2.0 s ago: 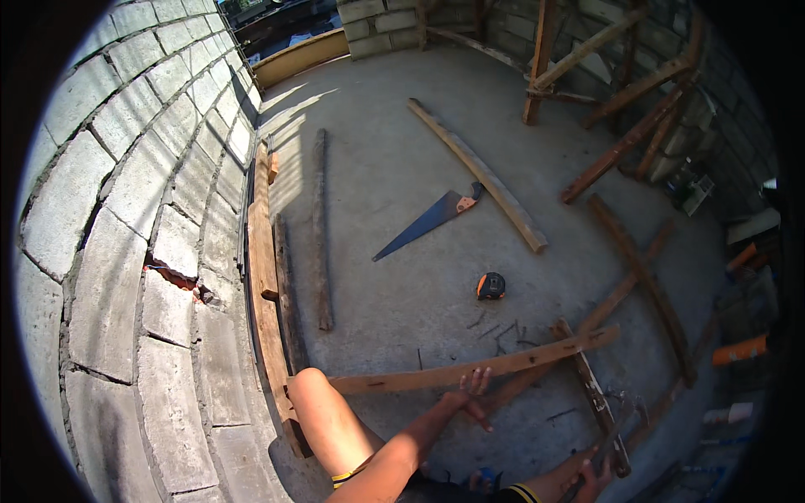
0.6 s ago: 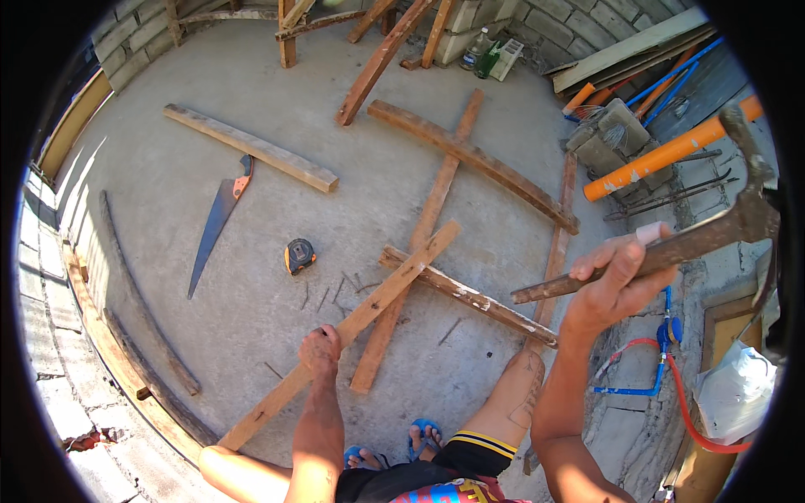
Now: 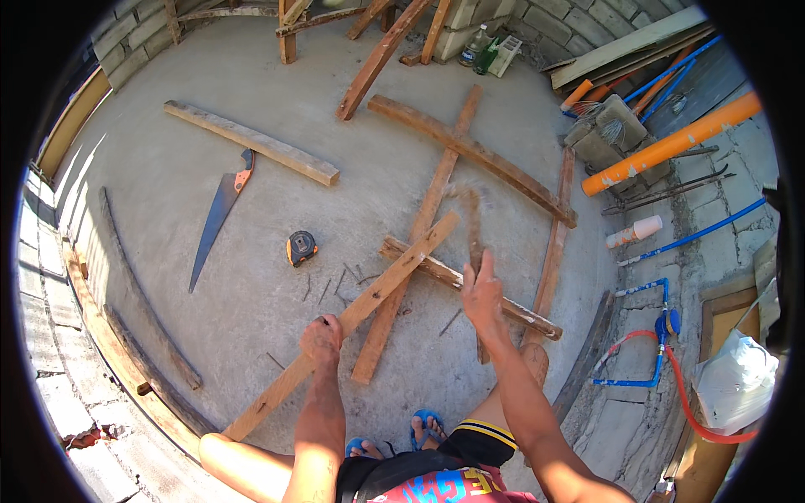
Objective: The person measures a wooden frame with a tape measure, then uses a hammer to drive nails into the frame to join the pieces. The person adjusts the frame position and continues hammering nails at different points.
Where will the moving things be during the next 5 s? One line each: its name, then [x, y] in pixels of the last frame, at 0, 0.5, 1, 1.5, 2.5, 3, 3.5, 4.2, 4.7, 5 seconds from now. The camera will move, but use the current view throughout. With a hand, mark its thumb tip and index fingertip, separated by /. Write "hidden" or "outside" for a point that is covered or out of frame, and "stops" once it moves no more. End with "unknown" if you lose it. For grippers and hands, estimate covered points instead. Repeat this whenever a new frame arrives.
claw hammer: [477, 258] [464, 267] [457, 279] [458, 378] [463, 308] [440, 270] [449, 255] [466, 243] [476, 253] [448, 226]
light brown plank with nails: [345, 327] [341, 326] [340, 322] [327, 319] [339, 326] [355, 341] [356, 344] [363, 346] [371, 350] [366, 342]
left hand: [326, 317]/[324, 326] [326, 312]/[325, 321] [328, 309]/[326, 318] [343, 339]/[325, 317] [332, 310]/[328, 321] [332, 314]/[331, 328] stops
right hand: [483, 258]/[506, 244] [473, 259]/[492, 243] [458, 289]/[472, 271] [446, 373]/[451, 376] [476, 264]/[472, 280] [473, 223]/[477, 234] [483, 215]/[485, 224] [495, 199]/[500, 209] [499, 211]/[501, 212] [453, 182]/[456, 183]

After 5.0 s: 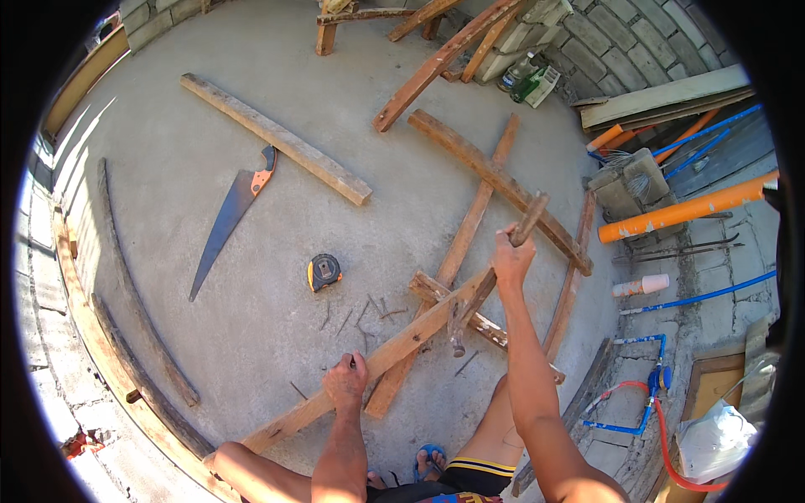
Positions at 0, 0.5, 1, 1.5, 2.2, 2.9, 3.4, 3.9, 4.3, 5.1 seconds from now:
claw hammer: [491, 279] [471, 270] [493, 269] [468, 263] [440, 398] [453, 393] [440, 429] [618, 351] [534, 315] [458, 392]
light brown plank with nails: [371, 366] [363, 375] [367, 385] [357, 374] [337, 346] [337, 346] [355, 321] [380, 328] [378, 331] [378, 177]
left hand: [354, 352]/[351, 363] [352, 351]/[350, 360] [350, 357]/[348, 368] [356, 347]/[353, 353] [388, 436]/[345, 422] [345, 409]/[332, 403] [376, 369]/[359, 343] [385, 366]/[371, 344] [387, 368]/[372, 345] [360, 350]/[328, 323]
right hand: [503, 234]/[506, 236] [451, 231]/[465, 248] [482, 229]/[501, 234] [431, 236]/[449, 235] [450, 382]/[451, 387] [448, 404]/[446, 393] [427, 423]/[428, 427] [566, 388]/[575, 362] [519, 351]/[530, 339] [448, 391]/[451, 393]

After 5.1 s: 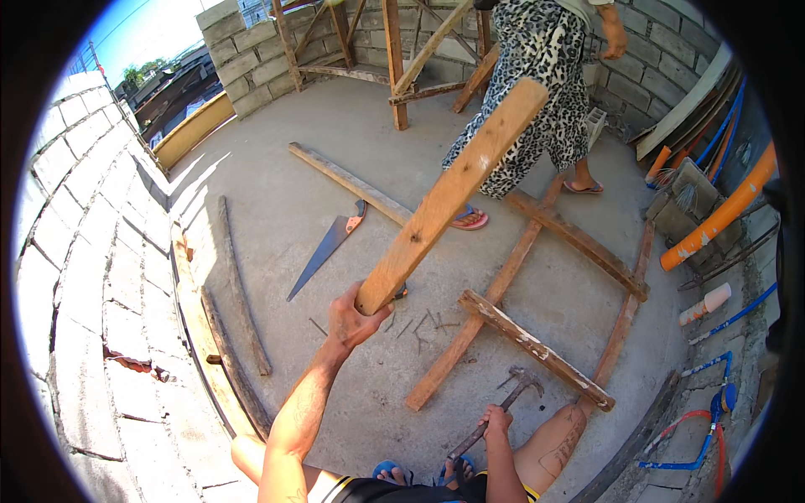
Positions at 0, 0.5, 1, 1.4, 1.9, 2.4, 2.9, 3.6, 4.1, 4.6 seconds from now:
claw hammer: [499, 407] [495, 397] [490, 397] [491, 394] [514, 390] [544, 305] [542, 317] [591, 298] [604, 244] [581, 258]
light brown plank with nails: [434, 216] [313, 297] [403, 354] [424, 354] [431, 370] [432, 382] [437, 384] [436, 386] [440, 385] [442, 382]
left hand: [388, 306]/[371, 287] [252, 265]/[255, 272] [343, 356]/[356, 363] [381, 378]/[395, 391] [409, 377]/[399, 391] stops
right hand: [490, 405]/[492, 407] [483, 395]/[484, 396] [474, 400]/[476, 402] [483, 392]/[484, 395] [502, 391]/[505, 395] [546, 315]/[558, 310] [545, 330]/[556, 325] [584, 310]/[586, 319] [578, 267]/[583, 276] [565, 283]/[576, 284]

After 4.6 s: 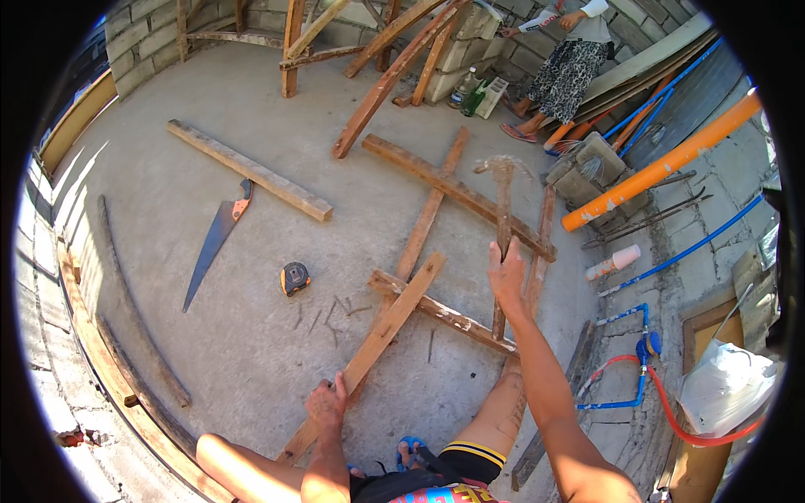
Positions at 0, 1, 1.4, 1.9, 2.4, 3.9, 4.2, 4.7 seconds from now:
claw hammer: [503, 233] [453, 292] [461, 296] [504, 277] [468, 299] [424, 361] [447, 339] [436, 337]
light brown plank with nails: [361, 365] [356, 369] [357, 365] [357, 363] [352, 367] [355, 387] stops
left hand: [339, 375]/[330, 387] [336, 370]/[327, 382] [336, 372]/[327, 385] [336, 374]/[327, 385] [335, 369]/[325, 382] [315, 408]/[316, 417] stops
right hand: [490, 259]/[499, 258] [452, 306]/[463, 304] [461, 307]/[472, 306] [493, 291]/[503, 291] [462, 312]/[470, 311] [408, 339]/[410, 354] [422, 323]/[430, 337] [422, 332]/[432, 339]

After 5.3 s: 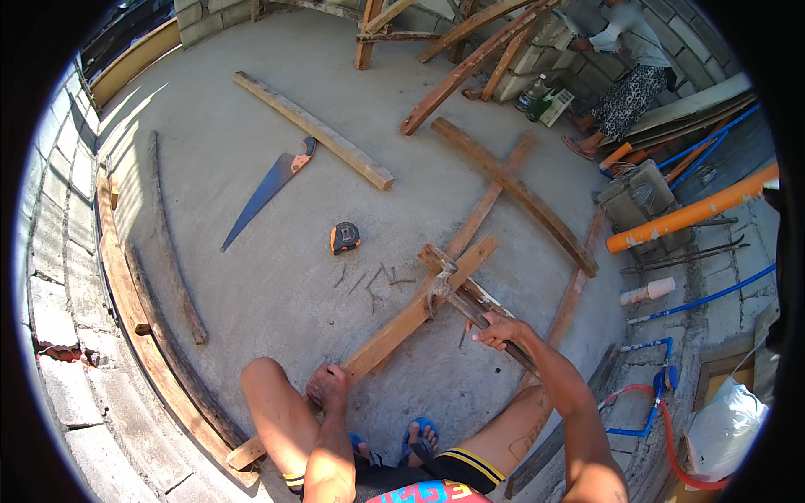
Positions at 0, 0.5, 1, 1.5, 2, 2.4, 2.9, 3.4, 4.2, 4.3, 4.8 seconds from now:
claw hammer: [475, 317] [476, 313] [480, 317] [450, 345] [503, 294] [466, 369] [491, 342] [535, 353] [521, 287] [568, 255] [568, 268]
light brown plank with nails: [371, 352] [368, 357] [367, 353] [381, 348] [376, 351] [366, 359] [367, 360] [441, 295] [410, 315] stops
left hand: [330, 370]/[329, 373] [464, 246]/[459, 261] [445, 256]/[443, 270] [427, 281]/[431, 284] [353, 378]/[342, 360] [352, 378]/[345, 361] [355, 376]/[345, 361] [417, 320]/[408, 300] [400, 326]/[391, 305] [400, 326]/[391, 306] [398, 321]/[390, 298]
right hand: [473, 336]/[472, 330] [482, 330]/[477, 324] [477, 331]/[471, 321] [461, 353]/[462, 348] [485, 325]/[491, 302] [467, 379]/[466, 353] [487, 363]/[496, 329] [528, 367]/[540, 345] [517, 292]/[536, 264] [539, 289]/[566, 266] [530, 301]/[561, 281]

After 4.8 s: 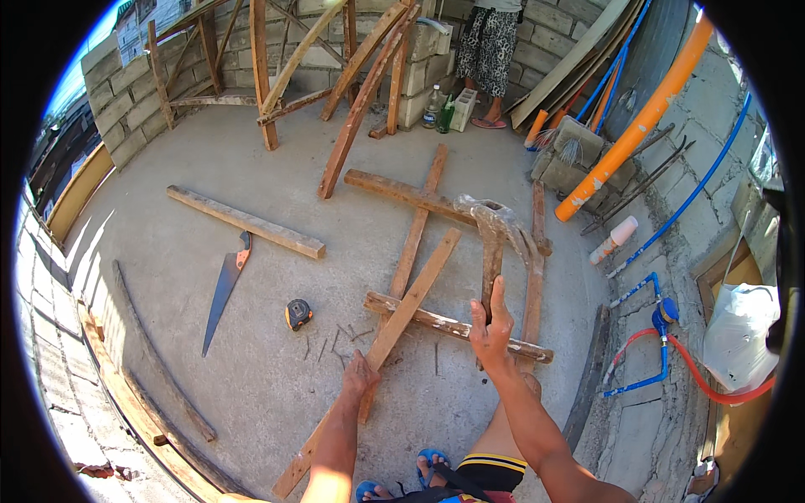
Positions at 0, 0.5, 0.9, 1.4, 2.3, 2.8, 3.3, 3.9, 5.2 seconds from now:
claw hammer: [492, 267] [489, 324] [561, 384] hidden hidden hidden hidden hidden [369, 375]
light brown plank with nails: [374, 360] [370, 358] [360, 368] [337, 370] [246, 389] [269, 402] [234, 401] stops
dark weathered wood piece: [180, 446] [180, 446] [180, 446] [180, 446] [180, 446] [180, 446] [180, 446] [180, 446] [248, 501]
left hand: [371, 371]/[357, 352] [371, 371]/[349, 343] [366, 375]/[351, 348] [352, 377]/[336, 363] [244, 380]/[233, 384] [300, 405]/[280, 413] [314, 453]/[307, 450] [259, 496]/outside outside
right hand: [468, 312]/[487, 283] [487, 340]/[508, 308] [565, 381]/[559, 378] [530, 416]/[523, 422] [414, 458]/[414, 458] [413, 426]/[415, 422] [413, 323]/[423, 307] [421, 292]/[431, 271] [365, 376]/[370, 370]

